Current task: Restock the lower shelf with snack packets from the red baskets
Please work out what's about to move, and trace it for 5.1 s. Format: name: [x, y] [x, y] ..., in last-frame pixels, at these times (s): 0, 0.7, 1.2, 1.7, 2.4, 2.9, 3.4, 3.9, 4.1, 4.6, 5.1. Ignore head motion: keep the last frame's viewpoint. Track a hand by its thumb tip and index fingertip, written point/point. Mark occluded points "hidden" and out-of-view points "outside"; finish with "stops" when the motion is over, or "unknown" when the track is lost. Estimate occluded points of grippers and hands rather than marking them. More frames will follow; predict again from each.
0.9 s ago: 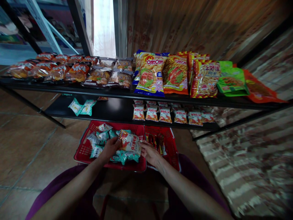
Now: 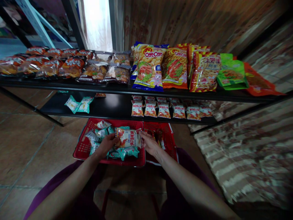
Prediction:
white and orange snack packet: [128, 138] [139, 149] [141, 149] [136, 137] [127, 134] [132, 142] [137, 143] [129, 133] [130, 131] [128, 132] [127, 132]
left hand: [122, 138]/[119, 141] [134, 158]/[133, 160] [135, 159]/[133, 162] [132, 147]/[132, 149] [124, 132]/[124, 131] [129, 139]/[129, 139] [133, 143]/[132, 143] [124, 134]/[124, 134] [131, 142]/[131, 140] [129, 143]/[128, 143] [124, 142]/[124, 140]
right hand: [138, 132]/[139, 133] [139, 132]/[139, 133] [140, 131]/[141, 132] [147, 123]/[146, 122] [134, 139]/[133, 136] [138, 132]/[137, 131] [139, 129]/[138, 130] [135, 135]/[136, 133] [136, 133]/[138, 131] [135, 134]/[135, 133] [132, 137]/[133, 136]

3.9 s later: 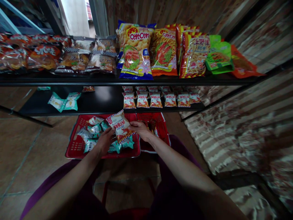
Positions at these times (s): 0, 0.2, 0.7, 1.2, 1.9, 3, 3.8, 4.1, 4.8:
white and orange snack packet: [121, 126] [122, 124] [120, 125] [119, 126] [116, 128] [116, 131] [116, 129] [121, 136] [122, 132]
left hand: [116, 128]/[117, 128] [124, 135]/[124, 133] [121, 137]/[120, 137] [117, 136]/[116, 134] [108, 128]/[113, 126] unknown
right hand: [127, 128]/[128, 125] [128, 126]/[130, 123] [127, 127]/[127, 126] [123, 130]/[125, 129] [124, 131]/[124, 124] [121, 140]/[123, 134] [122, 139]/[123, 134] [129, 125]/[129, 124] [133, 122]/[133, 121]

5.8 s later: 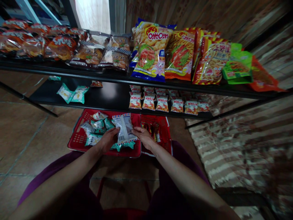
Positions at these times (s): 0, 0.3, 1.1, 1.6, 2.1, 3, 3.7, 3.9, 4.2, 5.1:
white and orange snack packet: [124, 128] [121, 128] [128, 124] [121, 130] [118, 131] [119, 133] [118, 138] [118, 135] [119, 130] [126, 127]
right hand: [130, 131]/[130, 130] [131, 131]/[129, 125] [133, 128]/[133, 127] [129, 135]/[128, 133] [127, 136]/[127, 136] [123, 144]/[124, 140] [124, 141]/[123, 135] [122, 138]/[122, 133] [122, 135]/[123, 131] [129, 131]/[129, 128]

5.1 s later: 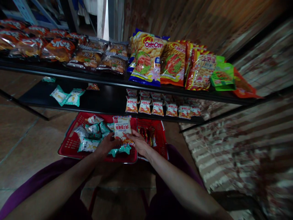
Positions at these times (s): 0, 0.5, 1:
white and orange snack packet: [123, 130] [123, 129] [119, 120]
left hand: [123, 139]/[120, 136] [124, 138]/[120, 135] [119, 127]/[117, 124]
right hand: [125, 135]/[125, 131] [126, 134]/[126, 130] [128, 123]/[128, 119]

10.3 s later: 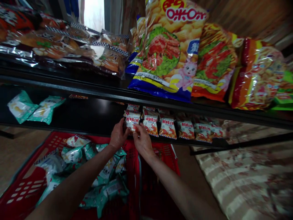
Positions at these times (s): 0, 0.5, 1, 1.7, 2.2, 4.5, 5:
left hand: [128, 128]/[124, 119] [129, 126]/[126, 116] [129, 127]/[126, 119] [127, 129]/[124, 121] [125, 128]/[125, 122] [88, 103]/[88, 102] unknown
right hand: [135, 132]/[133, 125] [134, 129]/[132, 122] [134, 130]/[131, 123] [145, 139]/[140, 132] [139, 138]/[134, 129] [104, 138]/[98, 131] unknown

